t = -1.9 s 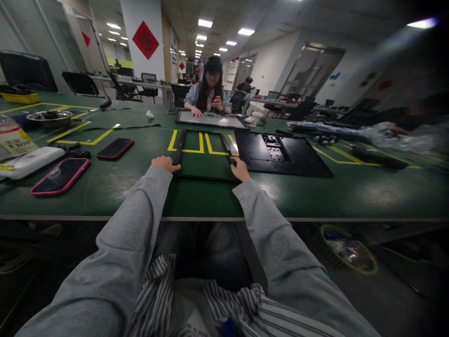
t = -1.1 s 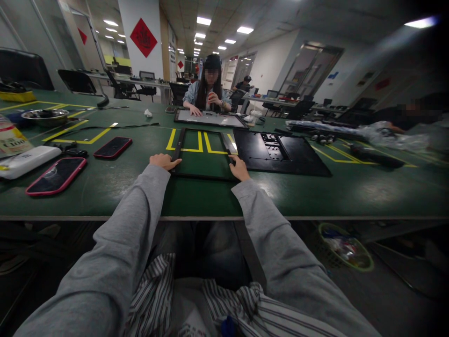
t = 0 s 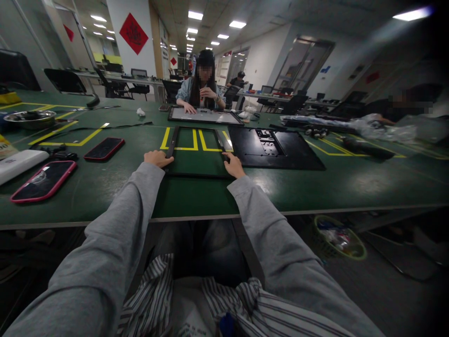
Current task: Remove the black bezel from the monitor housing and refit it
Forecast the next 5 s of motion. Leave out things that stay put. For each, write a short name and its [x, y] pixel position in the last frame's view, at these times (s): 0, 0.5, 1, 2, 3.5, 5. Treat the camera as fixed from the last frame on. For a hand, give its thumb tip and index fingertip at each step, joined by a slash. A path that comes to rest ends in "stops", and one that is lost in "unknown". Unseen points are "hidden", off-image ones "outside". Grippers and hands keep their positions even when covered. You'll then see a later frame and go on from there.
black rectangular bezel frame: [198, 151] [198, 149] [199, 149] [199, 150] [234, 113] [263, 145]
left hand: [175, 157]/[165, 161] [175, 155]/[165, 157] [175, 154]/[166, 156] [176, 156]/[163, 159] [177, 143]/[178, 145] [241, 156]/[230, 147]
right hand: [226, 162]/[223, 153] [226, 162]/[222, 153] [226, 162]/[222, 153] [226, 162]/[224, 154] [245, 151]/[261, 135] [257, 161]/[268, 158]

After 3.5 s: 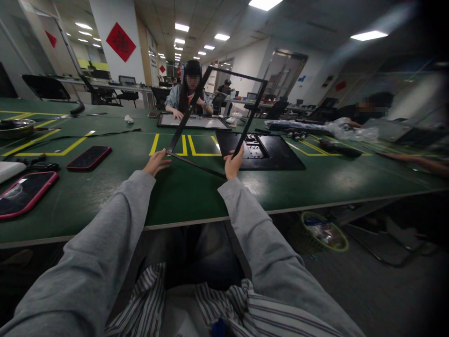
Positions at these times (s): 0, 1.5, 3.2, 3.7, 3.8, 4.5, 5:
black rectangular bezel frame: [219, 120] [248, 149] [182, 148] [193, 151] stops
left hand: [165, 150]/[167, 152] [229, 160]/[218, 152] [132, 163]/[127, 151] [143, 158]/[140, 145] [143, 158]/[140, 147] [140, 162]/[139, 153] [140, 162]/[138, 154]
right hand: [231, 155]/[245, 140] [243, 165]/[253, 161] [235, 162]/[237, 156] [246, 166]/[247, 161] [246, 167]/[247, 162] [244, 169]/[244, 162] [244, 165]/[243, 158]

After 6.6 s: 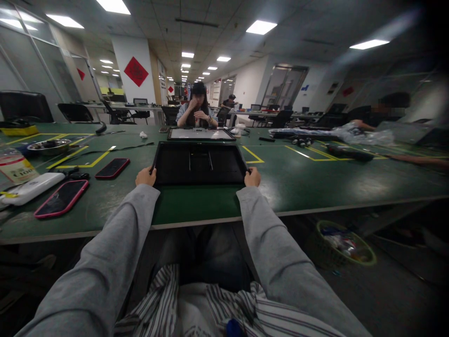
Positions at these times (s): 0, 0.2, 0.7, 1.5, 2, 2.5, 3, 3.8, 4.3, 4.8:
black rectangular bezel frame: [200, 162] [200, 161] [200, 162] [200, 141] [199, 162] [199, 162] [199, 162] [247, 160] [231, 163] [190, 162]
black monitor housing: [200, 163] [200, 162] [200, 163] [199, 161] [199, 163] [199, 163] [199, 163] [247, 161] [231, 164] [190, 163]
left hand: [155, 170]/[153, 167] [155, 170]/[152, 167] [156, 170]/[152, 170] [148, 163]/[142, 156] [153, 169]/[150, 168] [155, 171]/[150, 167] [156, 171]/[152, 165] [212, 171]/[207, 166] [190, 169]/[186, 165] [144, 172]/[141, 168]
right hand: [248, 173]/[247, 169] [247, 172]/[247, 168] [246, 172]/[247, 168] [252, 164]/[260, 151] [245, 172]/[246, 164] [246, 171]/[246, 165] [251, 170]/[252, 166] [214, 172]/[209, 167] [217, 169]/[212, 165] [237, 171]/[239, 166]

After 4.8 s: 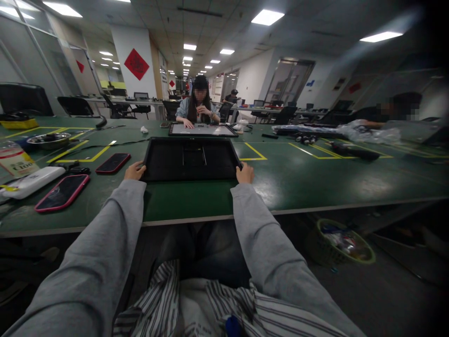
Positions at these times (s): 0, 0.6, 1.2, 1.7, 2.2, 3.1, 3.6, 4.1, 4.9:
black rectangular bezel frame: [192, 158] [195, 134] [194, 156] [193, 158] [231, 157] [256, 158] [255, 158] [237, 161] [201, 158]
black monitor housing: [192, 159] [193, 157] [193, 157] [193, 159] [231, 158] [256, 159] [255, 159] [237, 162] [201, 159]
left hand: [144, 167]/[142, 163] [141, 154]/[132, 144] [146, 164]/[144, 160] [148, 167]/[145, 161] [197, 168]/[192, 161] [206, 166]/[208, 162] [220, 164]/[212, 163] unknown
right hand: [239, 168]/[242, 163] [251, 160]/[254, 148] [240, 167]/[240, 160] [241, 162]/[238, 156] [214, 164]/[209, 161] [221, 171]/[218, 161] [227, 167]/[227, 160] [231, 165]/[228, 160] [247, 168]/[246, 161]

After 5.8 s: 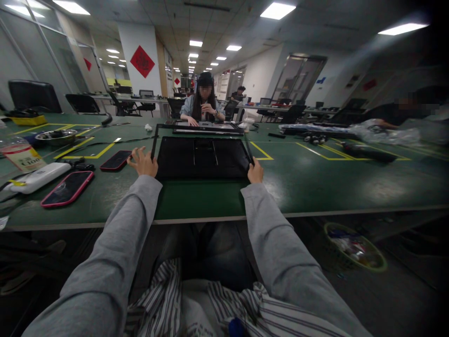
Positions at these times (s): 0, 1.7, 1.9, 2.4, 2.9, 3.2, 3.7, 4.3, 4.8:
black rectangular bezel frame: [203, 152] [189, 128] [218, 135] [201, 135] [197, 136] [212, 137] [205, 155] stops
left hand: [156, 158]/[155, 152] [130, 148]/[125, 144] [159, 149]/[155, 144] [146, 149]/[143, 146] [144, 149]/[142, 148] [156, 152]/[153, 150] [158, 161]/[158, 160] [159, 161]/[158, 162] [152, 153]/[145, 150]
right hand: [253, 164]/[254, 156] [249, 156]/[258, 143] [269, 160]/[280, 147] [257, 157]/[265, 146] [252, 158]/[259, 148] [267, 159]/[274, 150] [255, 165]/[257, 158] [253, 165]/[254, 159] [265, 162]/[276, 154]

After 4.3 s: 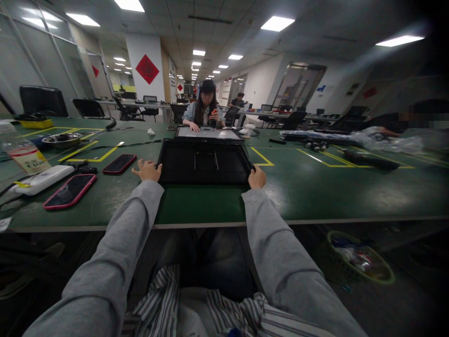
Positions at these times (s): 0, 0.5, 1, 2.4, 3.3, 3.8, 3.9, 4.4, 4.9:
black rectangular bezel frame: [206, 161] [205, 162] [205, 161] [204, 161] [206, 147] [204, 155] [205, 156] [203, 160] [204, 161]
left hand: [160, 165]/[160, 166] [154, 157]/[147, 154] [161, 167]/[160, 167] [158, 166]/[155, 168] [154, 159]/[152, 156] [156, 162]/[157, 161] [156, 163]/[157, 163] [158, 166]/[157, 166] [157, 168]/[155, 163]
right hand: [253, 171]/[254, 165] [265, 168]/[276, 160] [253, 174]/[254, 166] [250, 172]/[251, 166] [258, 167]/[262, 157] [254, 168]/[257, 160] [253, 169]/[256, 161] [250, 171]/[251, 165] [258, 170]/[257, 162]

